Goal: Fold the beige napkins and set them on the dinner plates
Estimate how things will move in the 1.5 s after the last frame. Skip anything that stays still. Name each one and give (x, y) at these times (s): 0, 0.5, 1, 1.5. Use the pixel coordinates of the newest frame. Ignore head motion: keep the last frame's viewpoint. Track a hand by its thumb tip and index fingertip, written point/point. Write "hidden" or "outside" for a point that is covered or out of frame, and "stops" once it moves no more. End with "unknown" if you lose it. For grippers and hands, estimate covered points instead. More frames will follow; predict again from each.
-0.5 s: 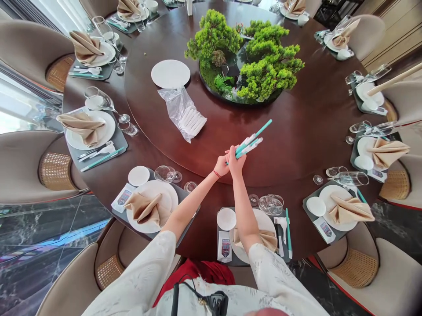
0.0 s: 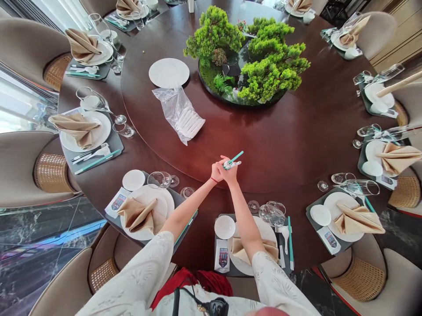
bundle of teal and white chopsticks: (231, 162) (190, 172) (182, 234) (168, 260)
clear plastic bag of white packets: (180, 114) (180, 114) (180, 114) (202, 136)
right hand: (214, 162)/(215, 164) (203, 166)/(202, 158) (204, 182)/(202, 168) (212, 164)/(220, 160)

